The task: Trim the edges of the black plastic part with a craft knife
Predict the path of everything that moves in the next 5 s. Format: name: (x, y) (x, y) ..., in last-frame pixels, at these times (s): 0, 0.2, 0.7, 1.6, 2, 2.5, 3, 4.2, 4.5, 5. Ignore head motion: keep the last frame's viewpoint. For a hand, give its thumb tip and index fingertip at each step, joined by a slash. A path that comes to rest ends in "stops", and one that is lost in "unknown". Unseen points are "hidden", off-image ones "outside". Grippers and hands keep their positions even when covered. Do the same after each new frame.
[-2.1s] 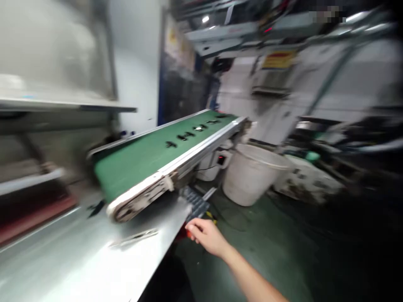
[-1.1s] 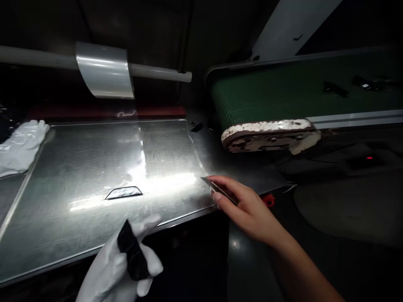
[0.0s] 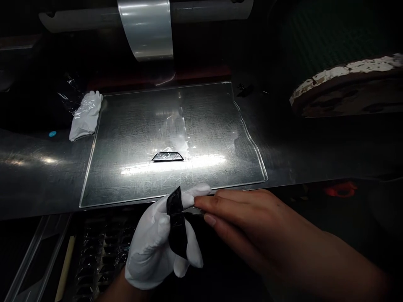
black plastic part: (177, 222) (179, 224) (163, 211) (166, 209) (166, 207) (166, 208) (168, 207) (174, 221) stops
craft knife: (198, 211) (201, 213) (228, 212) (230, 199) (230, 196) (225, 189) (224, 192) (191, 210) stops
left hand: (170, 209)/(199, 190) (173, 208)/(202, 190) (156, 202)/(180, 188) (156, 202)/(179, 186) (156, 200)/(178, 187) (158, 200)/(181, 187) (160, 199)/(183, 185) (167, 213)/(196, 188) (172, 210)/(199, 191) (169, 208)/(197, 185)
right hand: (208, 226)/(182, 205) (212, 226)/(184, 208) (226, 192)/(200, 182) (228, 197)/(216, 182) (226, 191)/(215, 179) (227, 194)/(215, 170) (226, 197)/(212, 173) (200, 220)/(180, 209) (201, 224)/(182, 216) (201, 222)/(177, 206)

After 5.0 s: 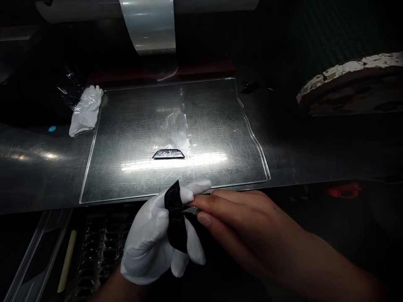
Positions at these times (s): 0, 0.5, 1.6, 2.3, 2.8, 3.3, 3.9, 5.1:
black plastic part: (176, 217) (176, 218) (183, 222) (181, 219) (178, 218) (179, 220) (178, 213) (187, 216)
craft knife: (194, 211) (193, 207) (198, 217) (199, 213) (196, 228) (196, 211) (220, 198) (202, 191)
left hand: (170, 206)/(199, 183) (169, 206)/(200, 183) (175, 212)/(202, 195) (173, 208)/(202, 188) (173, 209)/(200, 192) (172, 210)/(202, 188) (170, 204)/(197, 187) (192, 213)/(201, 201)
right hand: (203, 222)/(177, 204) (202, 217)/(188, 214) (211, 224)/(196, 229) (208, 222)/(187, 209) (208, 234)/(184, 222) (206, 221)/(189, 207) (227, 208)/(202, 191) (213, 195)/(201, 184)

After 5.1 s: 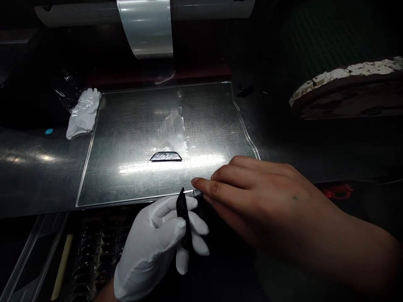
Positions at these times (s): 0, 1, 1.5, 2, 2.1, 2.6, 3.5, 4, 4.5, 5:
black plastic part: (183, 218) (161, 201) (163, 199) (152, 200) (150, 201) (147, 207) (169, 222) (184, 241) (165, 217) (169, 229)
craft knife: (198, 193) (198, 209) (204, 207) (211, 206) (217, 200) (257, 146) (234, 183) (226, 186) (226, 187) (190, 212)
left hand: (188, 215)/(198, 203) (156, 196)/(165, 184) (165, 196)/(169, 184) (145, 195)/(153, 184) (141, 197)/(150, 186) (138, 205)/(150, 190) (185, 236)/(193, 206) (178, 254)/(137, 234) (163, 222)/(184, 200) (153, 218)/(186, 191)
right hand: (208, 197)/(198, 186) (211, 216)/(206, 217) unknown

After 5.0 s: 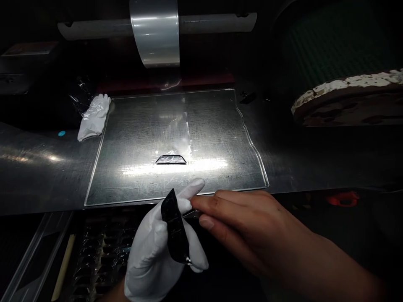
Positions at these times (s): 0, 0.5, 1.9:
left hand: (161, 217)/(191, 193) (171, 214)/(197, 191) (173, 218)/(199, 195)
right hand: (205, 223)/(185, 208) (206, 224)/(187, 217) (208, 230)/(189, 214)

